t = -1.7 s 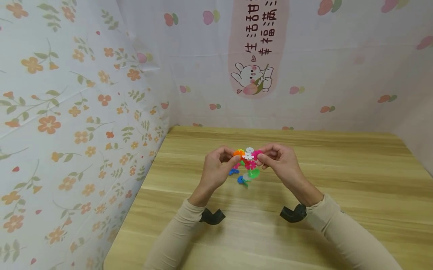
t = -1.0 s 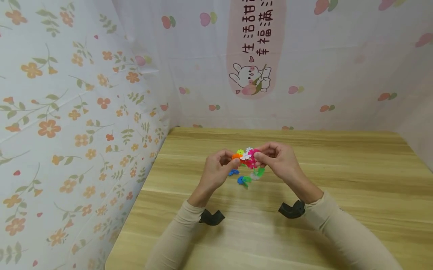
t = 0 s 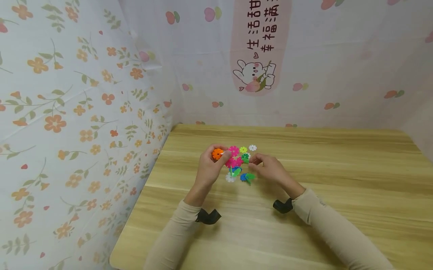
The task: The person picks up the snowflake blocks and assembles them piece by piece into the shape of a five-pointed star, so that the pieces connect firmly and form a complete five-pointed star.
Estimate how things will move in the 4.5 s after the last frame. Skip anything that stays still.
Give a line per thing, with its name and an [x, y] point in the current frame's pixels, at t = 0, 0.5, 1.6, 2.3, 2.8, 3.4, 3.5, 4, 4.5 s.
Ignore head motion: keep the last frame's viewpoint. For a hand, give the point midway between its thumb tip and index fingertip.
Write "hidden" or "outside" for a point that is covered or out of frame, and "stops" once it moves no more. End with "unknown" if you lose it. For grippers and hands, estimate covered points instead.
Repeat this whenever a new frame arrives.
multicolored snowflake block assembly: [231, 160] [231, 160] [234, 161] [238, 162] [238, 163] [240, 164] [240, 163] [243, 164] [248, 177]
pink snowflake disc: [234, 151] [234, 151] [240, 156] [245, 157] [246, 159] [245, 160] [244, 158] [243, 158] [244, 174]
blue and green snowflake piece: [246, 178] [246, 178] [254, 165] [260, 149] [258, 151] [256, 152] [255, 151] [249, 146] [240, 160]
left hand: [231, 151] [231, 151] [238, 156] [243, 157] [245, 160] [243, 161] stops
right hand: [251, 165] [247, 175] [254, 169] [260, 150] [260, 154] [256, 156] [255, 153] [254, 152] [246, 164]

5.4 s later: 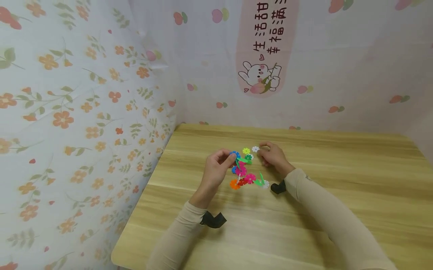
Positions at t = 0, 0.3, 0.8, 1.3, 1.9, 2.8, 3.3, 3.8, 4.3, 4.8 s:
multicolored snowflake block assembly: [246, 175] [245, 175] [244, 175] [247, 173] [253, 173] [250, 174] [250, 173] [243, 168] [231, 168] [230, 169]
blue and green snowflake piece: [238, 158] [237, 159] [235, 158] [239, 158] [245, 158] [243, 158] [242, 157] [233, 155] [222, 154] [221, 155]
white snowflake disc: [255, 149] [256, 149] [256, 154] [263, 157] [263, 162] [254, 162] [253, 161] [244, 158] [234, 157] [233, 158]
right hand: [261, 148] [258, 150] [260, 156] [266, 159] [265, 165] [260, 167] [258, 164] [251, 158] [248, 152] [249, 162]

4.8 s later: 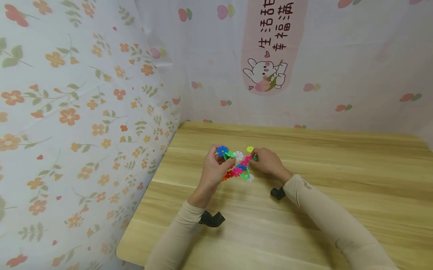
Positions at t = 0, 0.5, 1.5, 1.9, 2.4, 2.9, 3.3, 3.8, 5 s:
multicolored snowflake block assembly: [234, 167] [238, 167] [244, 167] [246, 167] [245, 168] [247, 167] [246, 167] [247, 168] [251, 181]
blue and green snowflake piece: [225, 153] [229, 152] [233, 153] [234, 154] [233, 155] [234, 154] [231, 154] [233, 156] [237, 186]
white snowflake disc: [238, 156] [242, 155] [247, 154] [248, 155] [247, 157] [248, 155] [245, 154] [246, 156] [244, 177]
pink and green snowflake piece: [250, 159] [258, 155] [257, 146] [259, 148] [259, 150] [260, 148] [258, 146] [260, 147] [246, 163]
left hand: [234, 154] [239, 153] [244, 154] [246, 155] [246, 158] [247, 156] [245, 156] [246, 157] [244, 161]
right hand: [253, 161] [257, 160] [261, 147] [264, 151] [262, 153] [261, 150] [257, 150] [256, 151] [250, 165]

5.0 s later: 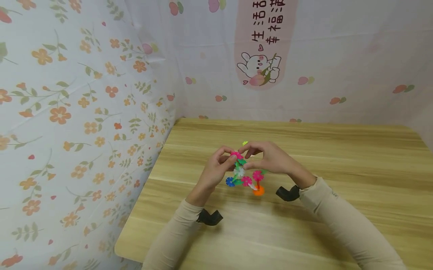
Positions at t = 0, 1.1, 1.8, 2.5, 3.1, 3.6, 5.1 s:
pink and green snowflake piece: [238, 158] [232, 157] [232, 157] [240, 155] [241, 154] [241, 154] [229, 160]
white snowflake disc: [250, 153] [250, 153] [251, 156] [266, 145] [258, 159] [255, 158] [243, 162]
right hand: [245, 160] [254, 152] [255, 159] [268, 147] [261, 161] [259, 161] [248, 159]

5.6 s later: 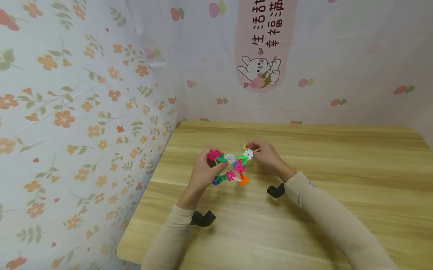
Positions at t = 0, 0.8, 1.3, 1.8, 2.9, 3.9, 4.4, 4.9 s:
multicolored snowflake block assembly: [233, 169] [233, 169] [234, 168] [242, 169] [240, 169] [241, 170] stops
pink snowflake disc: [231, 175] [231, 176] [232, 175] [242, 175] [240, 176] [240, 179] [241, 182] [241, 182]
blue and green snowflake piece: [219, 180] [219, 181] [220, 180] [230, 180] [228, 179] [228, 182] stops
pink and green snowflake piece: [216, 157] [217, 157] [217, 156] [227, 156] stops
white snowflake disc: [229, 158] [230, 158] [230, 157] [240, 157] [240, 157] [241, 159] stops
blue and pink snowflake piece: [236, 164] [236, 164] [250, 159] [259, 141] [245, 152] [245, 152] [243, 153] [248, 153]
left hand: [227, 160] [228, 159] [228, 159] [239, 159] stops
right hand: [250, 150] [243, 167] [250, 163] [263, 143] [257, 151] [257, 155] stops

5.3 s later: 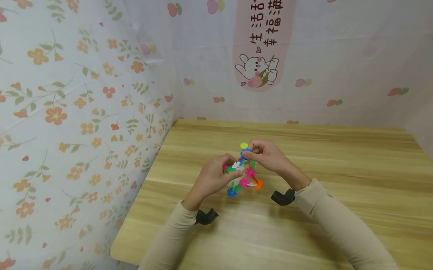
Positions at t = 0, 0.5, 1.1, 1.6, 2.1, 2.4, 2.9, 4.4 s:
multicolored snowflake block assembly: [242, 174] [234, 174] [238, 175] [236, 174] [238, 173] [245, 175] [251, 179] [252, 183]
pink snowflake disc: [244, 183] [234, 183] [240, 184] [238, 182] [240, 181] [248, 183] [252, 189] [252, 194]
blue and green snowflake piece: [233, 191] [225, 193] [230, 195] [229, 193] [230, 192] [237, 194] [240, 195] [239, 198]
white snowflake disc: [234, 182] [224, 179] [228, 180] [228, 180] [228, 179] [235, 180] [239, 183] [239, 185]
pink and green snowflake piece: [227, 169] [215, 164] [220, 167] [218, 166] [218, 167] [224, 168] [228, 171] [233, 179]
white snowflake disc: [237, 166] [224, 162] [228, 164] [227, 162] [228, 162] [235, 165] [240, 169] hidden
blue and pink snowflake piece: [244, 155] [232, 153] [237, 153] [235, 152] [235, 152] [242, 154] [247, 159] [244, 155]
yellow snowflake disc: [244, 146] [244, 146] [244, 145] [249, 152] [253, 159] [264, 151] [259, 156] [257, 169]
left hand: [243, 169] [232, 164] [235, 164] [234, 163] [235, 164] [241, 167] [247, 170] [249, 161]
right hand: [248, 157] [251, 137] [245, 146] [251, 154] [256, 158] [268, 154] [261, 161] [259, 173]

